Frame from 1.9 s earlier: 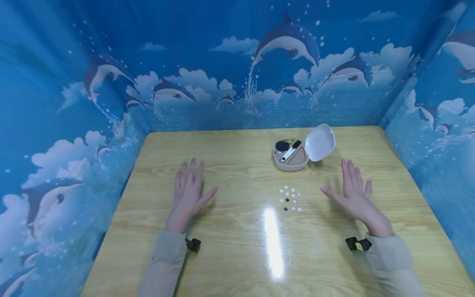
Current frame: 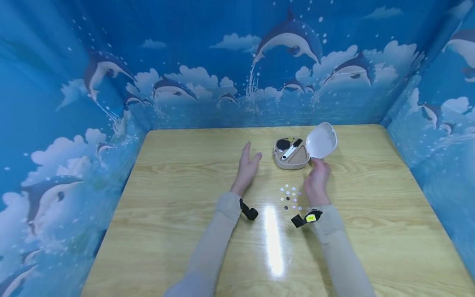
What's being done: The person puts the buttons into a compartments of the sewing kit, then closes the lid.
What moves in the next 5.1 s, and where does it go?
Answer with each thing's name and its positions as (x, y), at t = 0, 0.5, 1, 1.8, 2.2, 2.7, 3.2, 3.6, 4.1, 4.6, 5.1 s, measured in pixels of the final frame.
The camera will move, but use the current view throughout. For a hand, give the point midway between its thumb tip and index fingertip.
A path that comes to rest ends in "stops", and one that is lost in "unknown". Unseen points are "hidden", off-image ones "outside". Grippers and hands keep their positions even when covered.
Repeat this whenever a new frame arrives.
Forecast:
sewing kit case with hinged white lid: (295, 153) (295, 153) (294, 153) (287, 150) (281, 149) (273, 149) (265, 151) (261, 153) (254, 159) (251, 165) (249, 172)
left hand: (253, 147) (265, 147) (274, 148) (270, 149) (266, 150) (259, 151) (250, 153) (247, 157) (241, 166) (240, 175) (239, 184)
right hand: (315, 156) (312, 157) (308, 153) (300, 149) (293, 150) (287, 150) (278, 150) (274, 148) (265, 151) (261, 156) (260, 162)

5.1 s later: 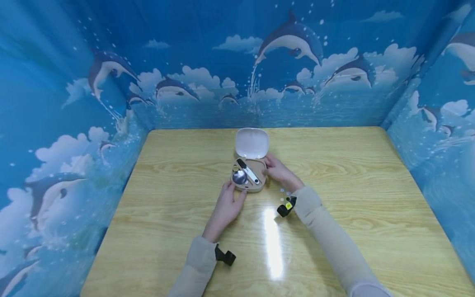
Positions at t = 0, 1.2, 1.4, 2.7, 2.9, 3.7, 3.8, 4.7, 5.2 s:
sewing kit case with hinged white lid: (250, 172) (248, 189) stops
left hand: (240, 184) (237, 194) (236, 194) unknown
right hand: (261, 162) (260, 176) (261, 176) (295, 165) (297, 166) (296, 173) (293, 175) (287, 187) (287, 187)

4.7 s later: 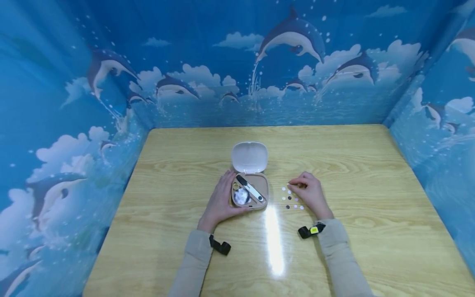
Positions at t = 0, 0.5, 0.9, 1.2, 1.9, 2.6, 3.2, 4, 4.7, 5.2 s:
small white button: (289, 185) (288, 185) (289, 185) (288, 184) (288, 179) (280, 170) (262, 171) (250, 176) stops
right hand: (288, 185) (289, 186) (289, 186) (289, 186) (289, 180) (281, 171) (263, 172) (250, 178) stops

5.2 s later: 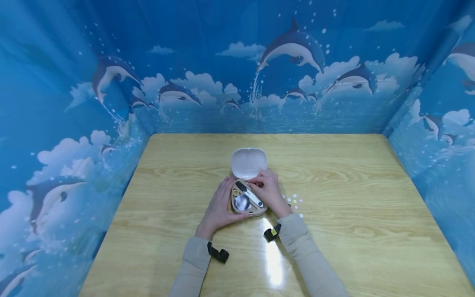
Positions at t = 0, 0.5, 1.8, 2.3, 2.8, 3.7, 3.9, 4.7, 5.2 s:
small white button: (283, 196) (283, 196) (283, 196) (283, 196) (283, 196) (283, 196) (283, 196) (281, 191) (276, 185)
right hand: (247, 183) (249, 182) (284, 179) (283, 191) (283, 197) (283, 197) (283, 197) (282, 193) (276, 186)

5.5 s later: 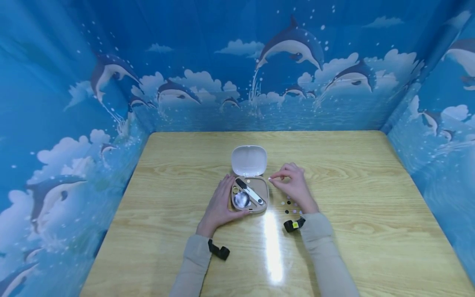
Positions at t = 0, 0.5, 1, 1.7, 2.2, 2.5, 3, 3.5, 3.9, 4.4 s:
small white button: (269, 178) (261, 176) (254, 180) stops
right hand: (270, 180) (262, 178) (254, 182) (252, 181) (252, 182) (253, 180) (264, 175) (280, 176) (291, 180) (296, 187)

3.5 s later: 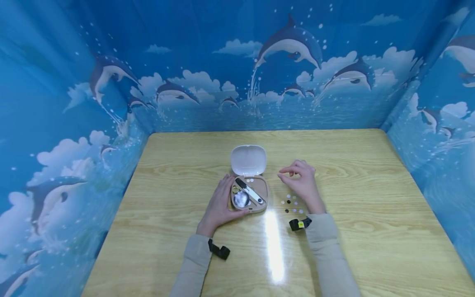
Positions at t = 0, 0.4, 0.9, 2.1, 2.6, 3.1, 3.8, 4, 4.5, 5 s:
small white button: (294, 192) (294, 192) (294, 192) (295, 192) (294, 191) (294, 188) (289, 180) (285, 178) (273, 175) (263, 174)
right hand: (279, 175) (290, 179) (295, 186) (295, 192) (295, 192) (295, 189) (289, 182) (285, 180) (274, 177) (264, 176)

